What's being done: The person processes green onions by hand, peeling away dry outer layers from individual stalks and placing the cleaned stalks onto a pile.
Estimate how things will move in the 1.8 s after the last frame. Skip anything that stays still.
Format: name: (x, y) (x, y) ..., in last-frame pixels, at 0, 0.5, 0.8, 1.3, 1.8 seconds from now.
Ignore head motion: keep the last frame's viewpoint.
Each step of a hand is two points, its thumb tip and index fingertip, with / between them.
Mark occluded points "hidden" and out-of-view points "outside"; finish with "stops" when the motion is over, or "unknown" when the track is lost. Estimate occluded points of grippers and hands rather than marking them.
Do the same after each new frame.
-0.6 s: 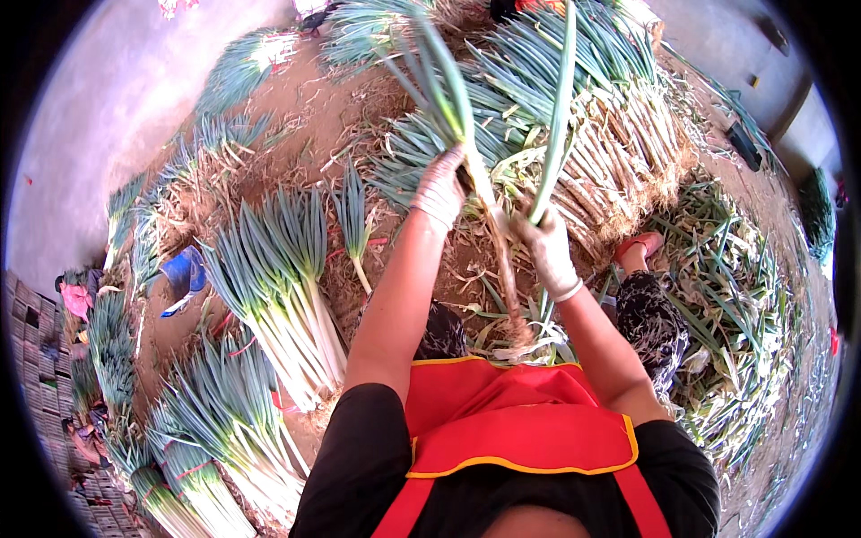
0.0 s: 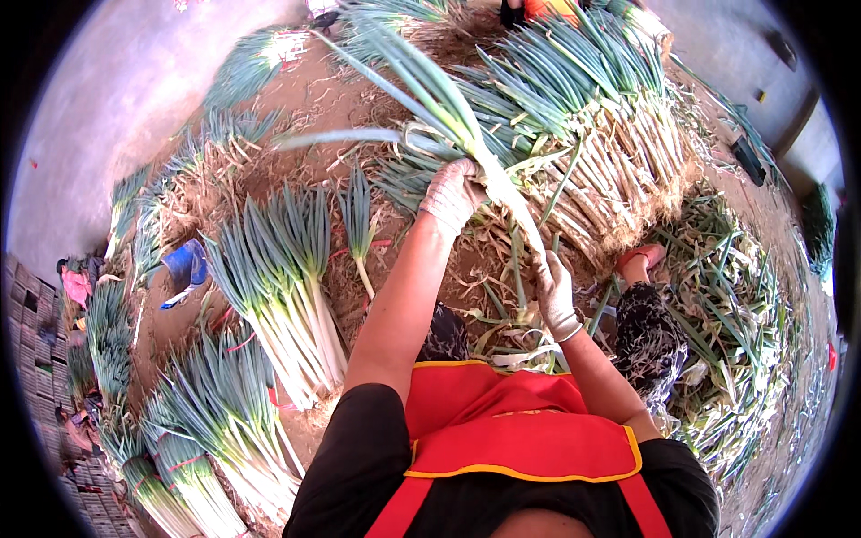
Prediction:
green onion stalk: (495, 175) (530, 143) (498, 175) (486, 179) (490, 172)
left hand: (479, 162)/(484, 159) (514, 174)/(522, 176) (492, 159)/(503, 154) (488, 156)/(498, 149) (474, 147)/(492, 141)
right hand: (536, 258)/(533, 249) (555, 241)/(539, 255) (520, 238)/(538, 231) (499, 183)/(499, 183) (516, 174)/(510, 173)

